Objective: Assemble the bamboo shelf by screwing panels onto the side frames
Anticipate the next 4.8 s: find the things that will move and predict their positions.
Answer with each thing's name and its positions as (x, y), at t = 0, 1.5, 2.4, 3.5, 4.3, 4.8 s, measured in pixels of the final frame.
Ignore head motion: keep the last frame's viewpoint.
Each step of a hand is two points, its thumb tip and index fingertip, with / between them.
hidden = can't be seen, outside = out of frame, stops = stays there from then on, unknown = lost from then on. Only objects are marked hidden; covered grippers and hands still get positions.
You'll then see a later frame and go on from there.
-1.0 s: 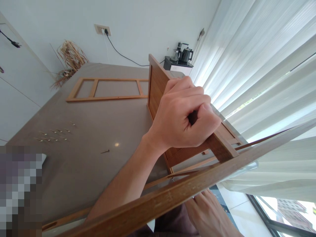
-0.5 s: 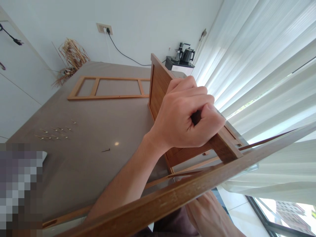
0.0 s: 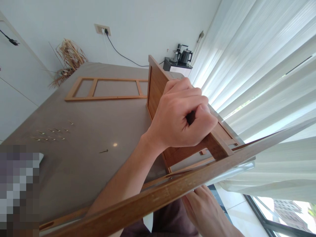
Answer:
left hand: (203, 105)/(187, 121) (208, 109)/(183, 123) (221, 106)/(185, 121) (211, 104)/(186, 123) (213, 101)/(185, 122) (209, 104)/(188, 123)
right hand: (185, 188)/(174, 192) (185, 186)/(176, 186) stops

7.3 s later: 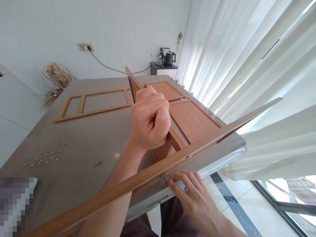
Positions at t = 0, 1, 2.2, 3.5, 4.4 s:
right hand: (181, 185)/(168, 183) (174, 190)/(167, 184) (177, 182)/(169, 183) stops

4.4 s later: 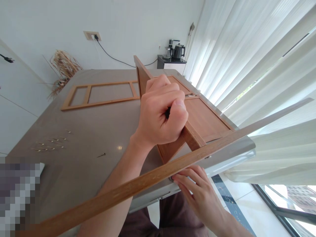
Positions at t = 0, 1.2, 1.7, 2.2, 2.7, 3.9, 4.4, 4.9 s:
left hand: (187, 95)/(167, 119) (195, 99)/(170, 121) (186, 97)/(169, 120) (185, 98)/(169, 119) (187, 97)/(169, 119) (189, 99)/(168, 120) (187, 96)/(170, 120) (190, 97)/(167, 118)

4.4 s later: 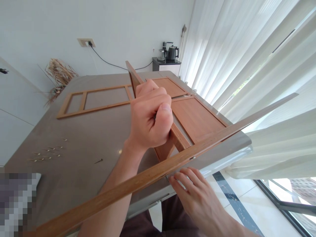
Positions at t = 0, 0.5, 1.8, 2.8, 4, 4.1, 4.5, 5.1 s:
left hand: (172, 99)/(160, 123) (175, 101)/(158, 121) (176, 101)/(159, 121) (171, 105)/(158, 125) (179, 104)/(165, 124) (177, 103)/(163, 124) (173, 100)/(159, 122) (177, 98)/(158, 122)
right hand: (177, 185)/(169, 180) (177, 182)/(172, 180) (177, 184)/(169, 183) (179, 179)/(172, 183) (180, 185)/(169, 183) (180, 184)/(169, 184) (176, 188)/(169, 185) (180, 183)/(171, 182)

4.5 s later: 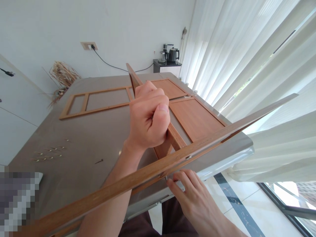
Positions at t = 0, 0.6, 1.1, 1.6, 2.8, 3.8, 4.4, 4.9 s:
left hand: (170, 101)/(157, 123) (173, 98)/(156, 122) (169, 103)/(157, 122) (174, 106)/(154, 123) (172, 104)/(155, 124) (172, 106)/(157, 125) (172, 102)/(160, 124) (171, 103)/(156, 123)
right hand: (175, 189)/(168, 186) (179, 184)/(170, 183) (176, 182)/(170, 181) (176, 181)/(169, 183) (179, 182)/(170, 182) (184, 183)/(170, 183) (180, 185)/(169, 183) (174, 187)/(169, 186)

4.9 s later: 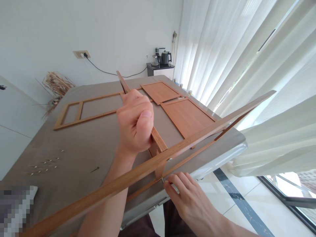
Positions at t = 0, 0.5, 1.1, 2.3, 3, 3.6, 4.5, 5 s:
left hand: (153, 110)/(144, 128) (153, 107)/(145, 131) (149, 104)/(141, 129) (145, 107)/(142, 132) (148, 110)/(142, 130) (152, 109)/(152, 128) (156, 181)/(156, 177) (154, 182)/(156, 179)
right hand: (170, 189)/(166, 189) (170, 190)/(166, 191) (170, 191)/(165, 188) (172, 188)/(166, 186) (172, 184)/(165, 185) (171, 184)/(165, 182) (171, 184)/(166, 186) (171, 183)/(167, 186)

